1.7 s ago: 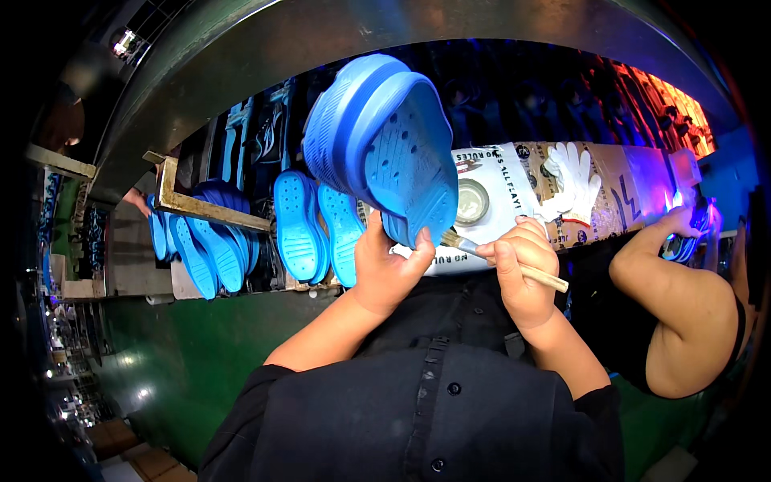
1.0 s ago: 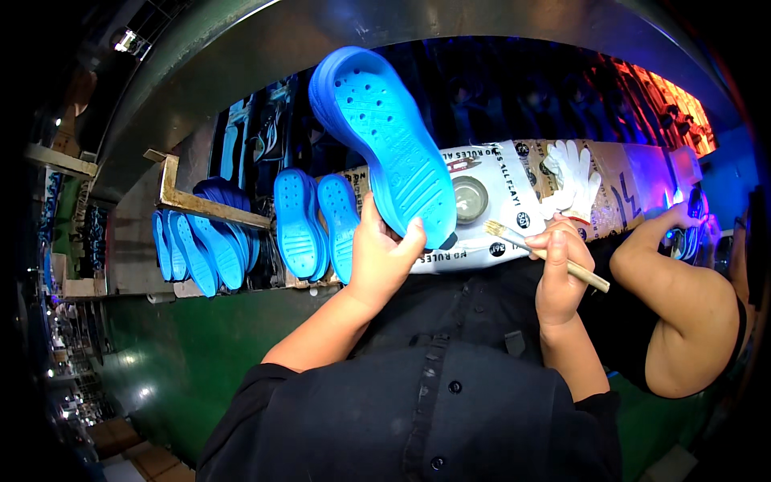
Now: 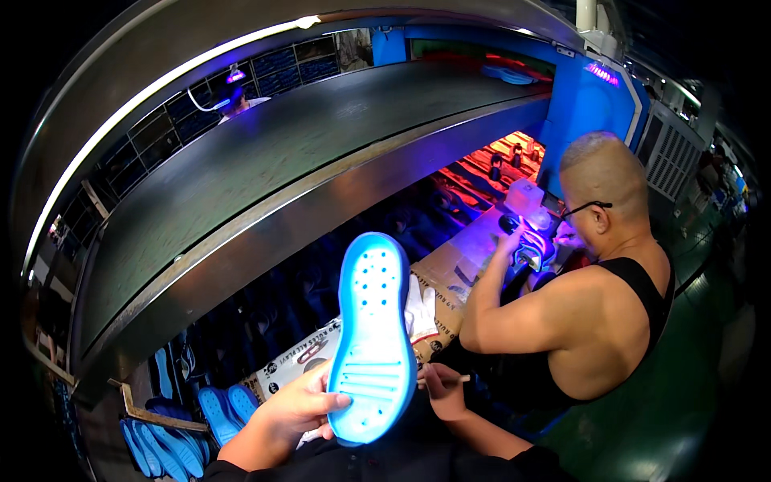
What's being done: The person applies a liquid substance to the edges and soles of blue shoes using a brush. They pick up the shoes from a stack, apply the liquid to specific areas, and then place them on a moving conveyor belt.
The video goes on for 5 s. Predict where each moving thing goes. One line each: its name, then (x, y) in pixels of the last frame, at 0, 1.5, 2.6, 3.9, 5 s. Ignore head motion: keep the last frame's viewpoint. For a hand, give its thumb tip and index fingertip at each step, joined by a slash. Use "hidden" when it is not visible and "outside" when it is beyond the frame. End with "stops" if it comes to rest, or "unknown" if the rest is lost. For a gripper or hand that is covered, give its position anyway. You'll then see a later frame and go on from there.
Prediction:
wooden-handled brush: (443, 380) (403, 381) (356, 364) (330, 408) (329, 414)
blue shoe sole: (217, 415) (222, 418) (232, 395) (241, 371) (248, 369)
left hand: (345, 401)/(368, 372) (230, 436)/(234, 433) (273, 427)/(265, 416) (286, 416)/(268, 399) (287, 416)/(269, 402)
right hand: (427, 365)/(415, 377) (402, 365)/(394, 379) (345, 356)/(345, 364) (319, 400)/(323, 406) (317, 405)/(321, 413)

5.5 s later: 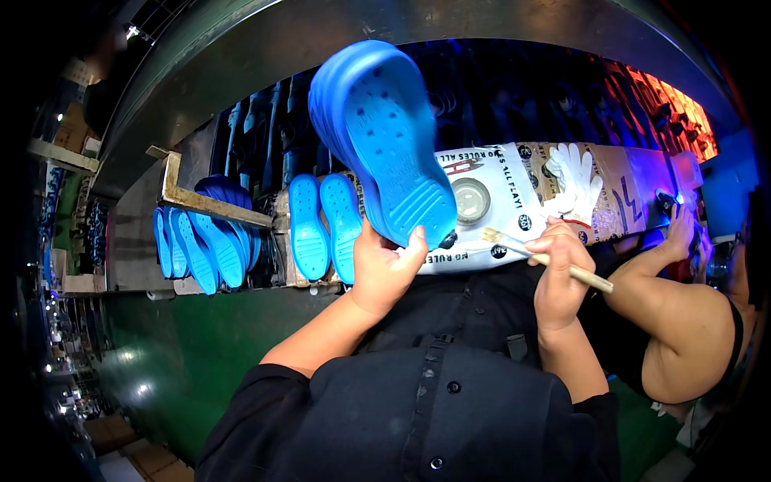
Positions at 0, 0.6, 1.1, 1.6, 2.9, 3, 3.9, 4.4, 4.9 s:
wooden-handled brush: (548, 260) (568, 257) (577, 273) (559, 258) (552, 260) (541, 273) (533, 277) (526, 281) (544, 281)
blue shoe sole: (385, 145) (417, 184) hidden hidden hidden hidden hidden hidden hidden
blue shoe sole: (343, 225) (343, 225) (343, 225) (343, 225) (378, 176) (395, 167) (405, 160) (394, 169) (390, 179)
left hand: (422, 233)/(403, 201) (417, 220)/(419, 207) unknown
right hand: (554, 237)/(534, 249) (581, 239)/(555, 245) (584, 255)/(565, 261) (562, 242)/(545, 248) (562, 236)/(534, 251) (541, 257)/(527, 268) (523, 260)/(518, 267) (516, 264)/(510, 271) (545, 261)/(526, 273)

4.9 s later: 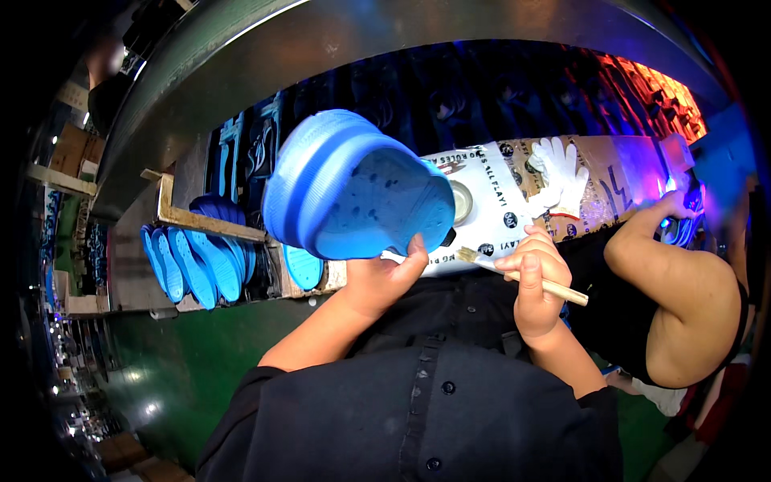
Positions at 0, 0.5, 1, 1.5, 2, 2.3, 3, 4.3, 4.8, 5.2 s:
wooden-handled brush: (523, 276) (575, 279) (571, 275) (532, 256) (535, 256) (525, 267) (516, 281) (528, 273) (551, 269) (572, 277)
blue shoe sole: (359, 190) (631, 160) hidden hidden hidden hidden hidden hidden hidden hidden
blue shoe sole: (304, 263) (304, 263) (304, 263) (294, 245) (295, 209) (358, 177) (404, 168) (386, 159) (388, 130) (706, 102)
left hand: (419, 243)/(402, 209) (587, 234)/(586, 169) (619, 105)/(612, 94) (292, 277)/(269, 273) (315, 252)/(314, 239) (393, 239)/(372, 208) (424, 246)/(400, 209) (420, 234)/(395, 199) (398, 226)/(372, 180) (683, 100)/(662, 87)
right hand: (521, 256)/(504, 270) (573, 252)/(553, 264) (578, 256)/(557, 264) (543, 237)/(524, 250) (545, 235)/(524, 248) (527, 245)/(507, 261) (507, 261)/(500, 270) (532, 251)/(513, 266) (555, 249)/(537, 261) (574, 255)/(558, 264)

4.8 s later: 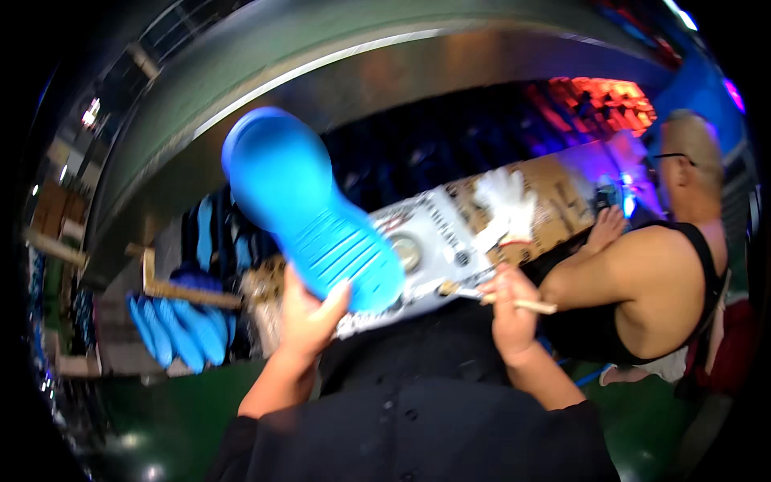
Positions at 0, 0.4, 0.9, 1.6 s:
wooden-handled brush: (499, 298) (529, 299) (509, 290) (425, 265)
blue shoe sole: (313, 211) (632, 94) (646, 3) hidden
left hand: (346, 284)/(320, 245) (597, 105)/(582, 95) (411, 194)/(405, 170) (218, 347)/(236, 347)
right hand: (499, 279)/(485, 293) (526, 279)/(512, 290) (509, 274)/(494, 286) (422, 240)/(418, 262)

